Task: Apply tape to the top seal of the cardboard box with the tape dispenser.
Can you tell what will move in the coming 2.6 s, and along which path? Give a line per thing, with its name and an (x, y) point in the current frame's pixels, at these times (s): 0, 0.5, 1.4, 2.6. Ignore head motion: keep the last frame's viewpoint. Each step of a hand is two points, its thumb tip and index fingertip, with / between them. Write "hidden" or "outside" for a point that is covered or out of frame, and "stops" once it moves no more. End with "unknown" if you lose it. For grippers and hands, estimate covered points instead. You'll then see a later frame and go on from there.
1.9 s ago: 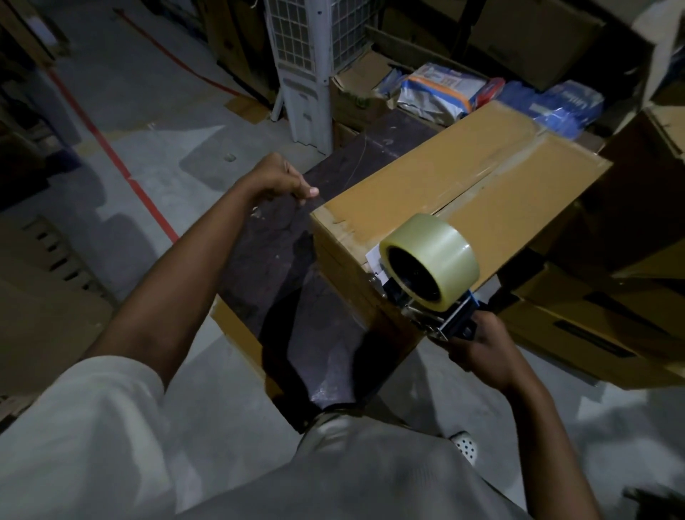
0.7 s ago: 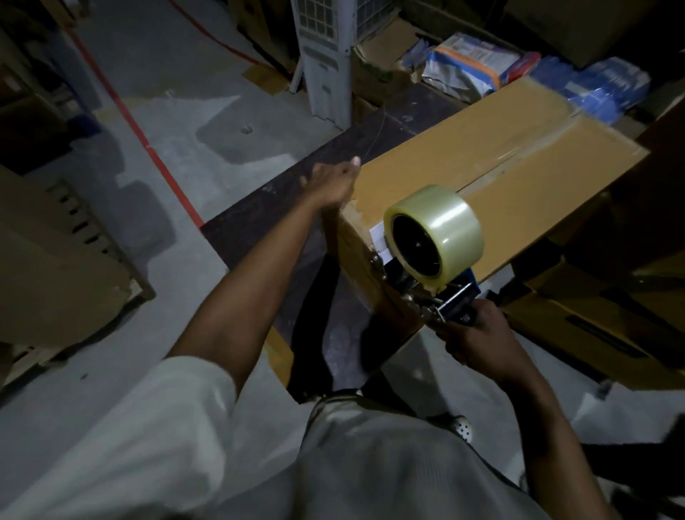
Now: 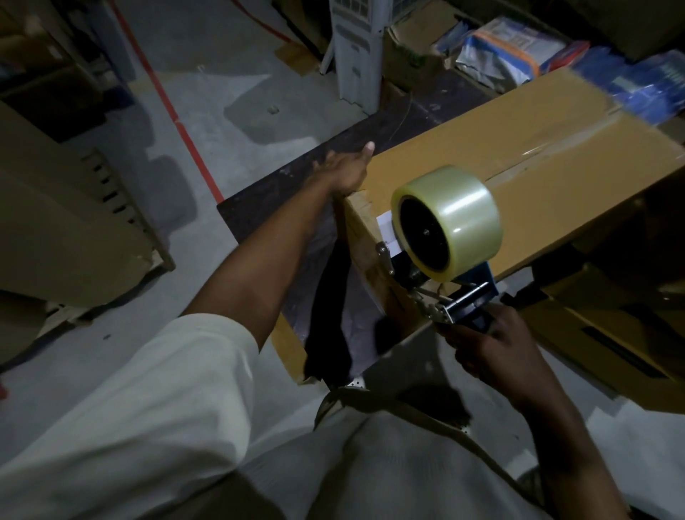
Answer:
blue tape dispenser with clear tape roll: (443, 244) (441, 286) (468, 337) (487, 380)
left hand: (370, 146)/(359, 148) (368, 146)/(360, 151) (369, 146)/(351, 173) (370, 147)/(354, 186)
right hand: (443, 325)/(448, 335) (445, 362)/(455, 373) (473, 414)/(497, 430) (476, 444)/(478, 455)

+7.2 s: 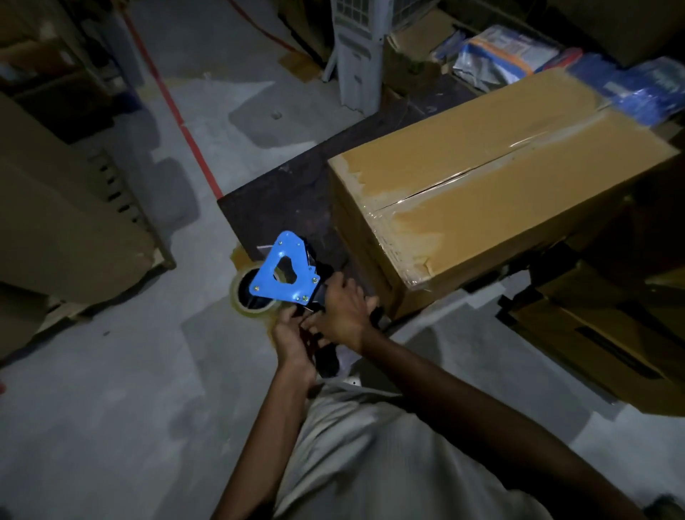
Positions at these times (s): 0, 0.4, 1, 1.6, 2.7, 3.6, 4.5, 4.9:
blue tape dispenser with clear tape roll: (283, 279) (304, 292) (310, 292) stops
brown cardboard box: (492, 184) (492, 184) (492, 184) (490, 172) (453, 186) (499, 175) (511, 195) (510, 200)
right hand: (311, 321)/(334, 289) (316, 330)/(332, 317) (370, 247)/(373, 231) (404, 235)/(399, 237) (612, 154)/(639, 145) (541, 183)/(606, 170) (572, 224)/(598, 226) (546, 249)/(584, 235)

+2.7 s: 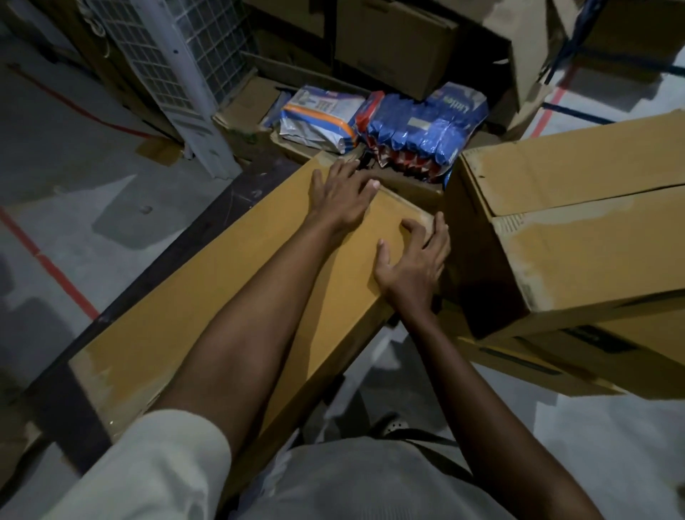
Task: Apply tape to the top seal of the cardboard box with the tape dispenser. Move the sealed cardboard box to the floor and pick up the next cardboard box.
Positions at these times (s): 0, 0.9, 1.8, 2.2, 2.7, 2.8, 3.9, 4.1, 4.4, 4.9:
brown cardboard box: (262, 306) (286, 297) (309, 305) (305, 304) (291, 314) (291, 317) (283, 461) (277, 494) outside outside
left hand: (373, 180)/(367, 178) (224, 259)/(194, 245) (209, 355)/(182, 330) (202, 400)/(181, 384) (248, 461)/(223, 439) (273, 483)/(234, 457) outside outside outside outside
right hand: (382, 245)/(404, 226) (311, 314)/(373, 274) (320, 395)/(380, 345) (308, 429)/(361, 371) (364, 417)/(386, 351) (375, 416)/(390, 351) outside outside outside outside

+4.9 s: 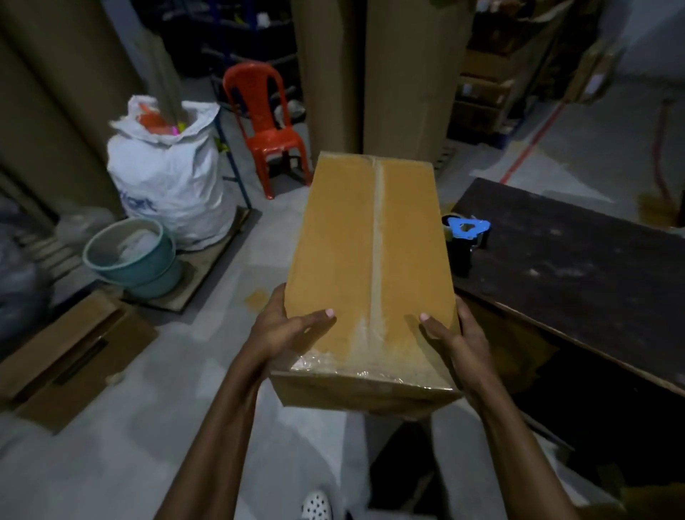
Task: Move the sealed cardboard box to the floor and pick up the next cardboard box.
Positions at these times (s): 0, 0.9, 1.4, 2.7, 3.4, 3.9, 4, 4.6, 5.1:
brown cardboard box: (371, 273) (293, 280) (338, 282) stops
brown cardboard box with black logo: outside outside outside outside outside outside outside outside (615, 221)
left hand: (332, 313)/(305, 286) (261, 284)/(246, 285) (252, 291)/(236, 281) outside outside outside outside (632, 234)/(615, 232) (563, 222)/(549, 217)
right hand: (424, 315)/(445, 291) (308, 269)/(330, 268) (289, 297)/(312, 302) outside outside outside outside outside (654, 250)/(684, 246)

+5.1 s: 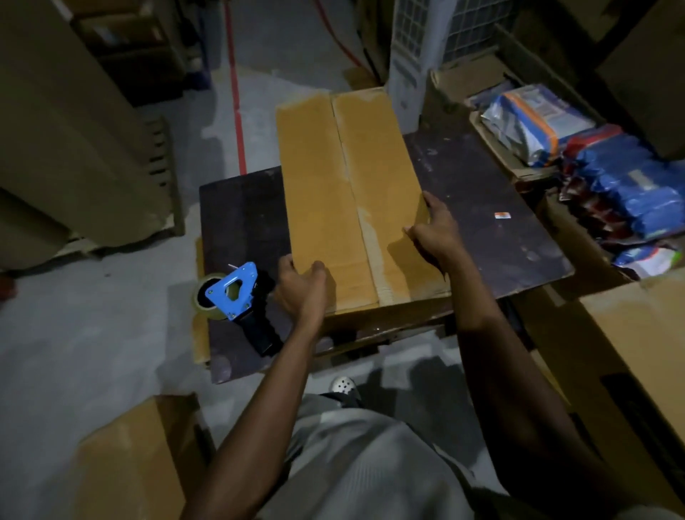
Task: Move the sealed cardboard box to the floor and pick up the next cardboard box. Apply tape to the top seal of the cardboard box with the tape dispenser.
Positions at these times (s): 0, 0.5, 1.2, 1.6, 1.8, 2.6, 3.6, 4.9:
blue tape dispenser with clear tape roll: (232, 296) (233, 297) (256, 233) (290, 246) (312, 268) (343, 291) (362, 230) (423, 188)
left hand: (315, 260)/(298, 256) (269, 324)/(258, 335) (316, 316)/(287, 293) (393, 343)/(362, 307) (420, 397)/(391, 345) (336, 339)/(347, 281) (308, 227)/(338, 227) (350, 176)/(361, 180)
right hand: (405, 223)/(420, 196) (296, 278)/(287, 247) (294, 307)/(307, 270) (342, 339)/(378, 297) (375, 349)/(412, 310) (412, 363)/(425, 334) (392, 316)/(416, 293) (390, 216)/(383, 226)

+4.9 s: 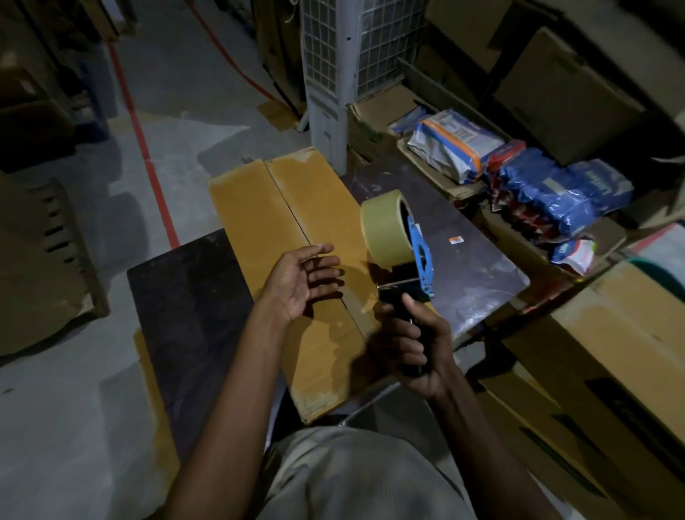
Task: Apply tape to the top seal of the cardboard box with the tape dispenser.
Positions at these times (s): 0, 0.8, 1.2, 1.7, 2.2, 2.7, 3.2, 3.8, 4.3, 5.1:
blue tape dispenser with clear tape roll: (400, 249) (440, 240) (428, 244) (401, 225) (441, 236) (439, 251) (448, 256) (459, 259) (446, 270) (384, 222)
left hand: (323, 250)/(334, 251) (355, 229)/(374, 248) (406, 253)/(452, 295) (385, 235)/(414, 266) (413, 251)/(430, 280) (364, 236)/(395, 293) (381, 264)/(388, 265) (385, 273)/(392, 265) (361, 276)/(382, 277) (303, 230)/(321, 226)
right hand: (387, 300)/(379, 310) (408, 318)/(416, 317) (406, 331)/(406, 329) (395, 295)/(384, 303) (404, 294)/(405, 298) (415, 310)/(427, 318) (417, 336)/(429, 334) (429, 343)/(440, 337) (428, 353)/(435, 353) (352, 298)/(360, 284)

